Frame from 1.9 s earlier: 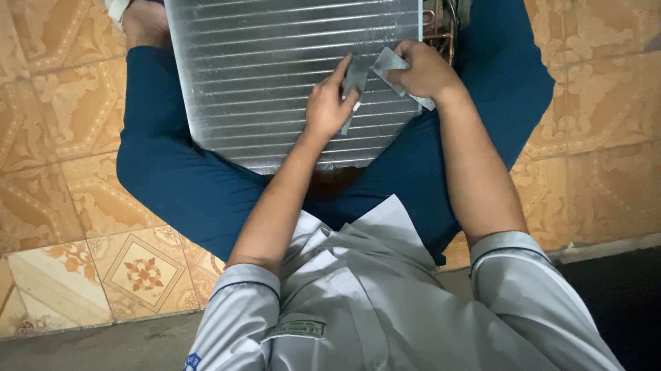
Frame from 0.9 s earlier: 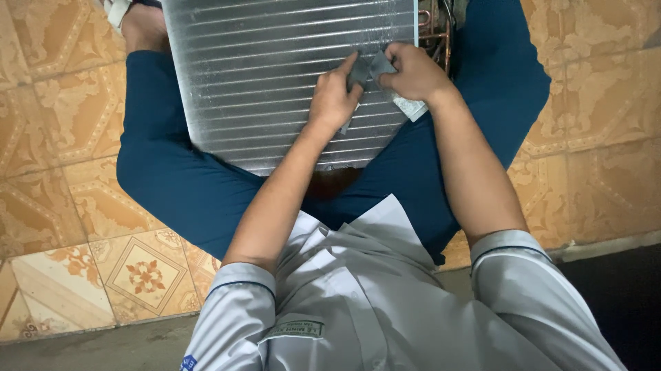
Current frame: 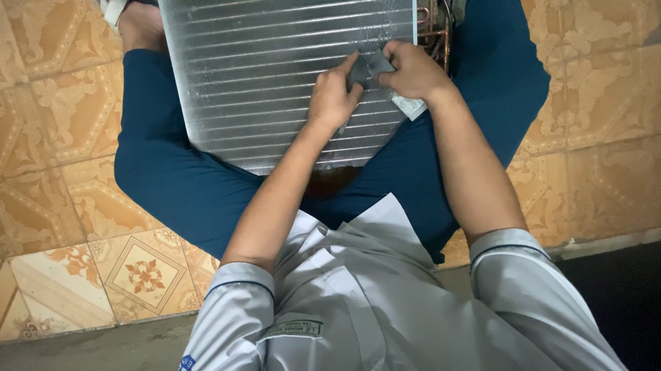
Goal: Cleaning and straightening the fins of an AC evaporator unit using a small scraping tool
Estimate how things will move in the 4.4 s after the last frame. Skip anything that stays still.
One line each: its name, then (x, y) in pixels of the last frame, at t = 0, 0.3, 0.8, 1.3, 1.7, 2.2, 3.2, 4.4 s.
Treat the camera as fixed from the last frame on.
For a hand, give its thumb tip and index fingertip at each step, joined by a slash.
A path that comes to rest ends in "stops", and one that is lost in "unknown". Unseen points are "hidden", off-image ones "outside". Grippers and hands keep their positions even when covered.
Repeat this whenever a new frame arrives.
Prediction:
left hand: (352, 92)/(352, 53) (353, 93)/(353, 53) (353, 91)/(352, 52) (352, 90)/(353, 53) (354, 91)/(355, 53) (351, 92)/(352, 78) (339, 84)/(340, 72) (343, 86)/(341, 72)
right hand: (383, 79)/(385, 70) (381, 77)/(385, 68) (384, 79)/(384, 68) (381, 78)/(383, 69) (381, 79)/(383, 70) (380, 77)/(375, 69) (388, 63)/(384, 50) (388, 63)/(394, 40)

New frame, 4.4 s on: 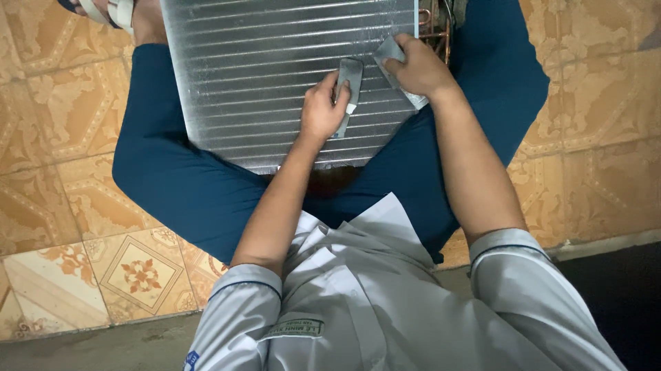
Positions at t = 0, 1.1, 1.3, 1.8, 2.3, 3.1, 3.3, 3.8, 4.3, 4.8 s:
narrow gray metal scraper: (348, 94) (347, 94) (352, 87) (356, 79) (357, 79) (358, 82) (359, 82) (360, 79) (351, 80) (333, 81)
left hand: (344, 86)/(342, 72) (343, 86)/(341, 75) (347, 77)/(349, 64) (355, 70)/(358, 67) (357, 70)/(362, 65) (357, 72)/(356, 63) (358, 72)/(360, 62) (360, 69)/(364, 67) (348, 71)/(355, 59) (328, 72)/(329, 62)
right hand: (389, 64)/(395, 41) (386, 66)/(390, 45) (384, 68)/(387, 50) (383, 70)/(386, 52) (384, 72)/(385, 52) (384, 72)/(385, 53) (384, 71)/(386, 56) (384, 72)/(382, 47) (376, 71)/(373, 53) (385, 62)/(385, 41)

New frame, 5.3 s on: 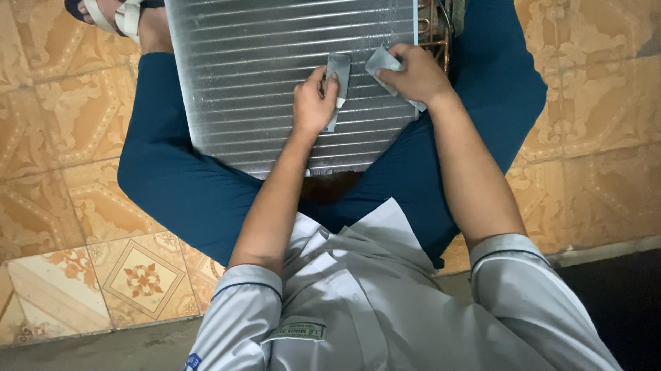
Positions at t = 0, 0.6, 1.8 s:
narrow gray metal scraper: (337, 88) (341, 91) (354, 91)
left hand: (332, 80)/(330, 69) (339, 87)/(339, 74) (355, 88)/(356, 79)
right hand: (382, 75)/(386, 62) (386, 86)/(389, 78) (385, 85)/(384, 78)

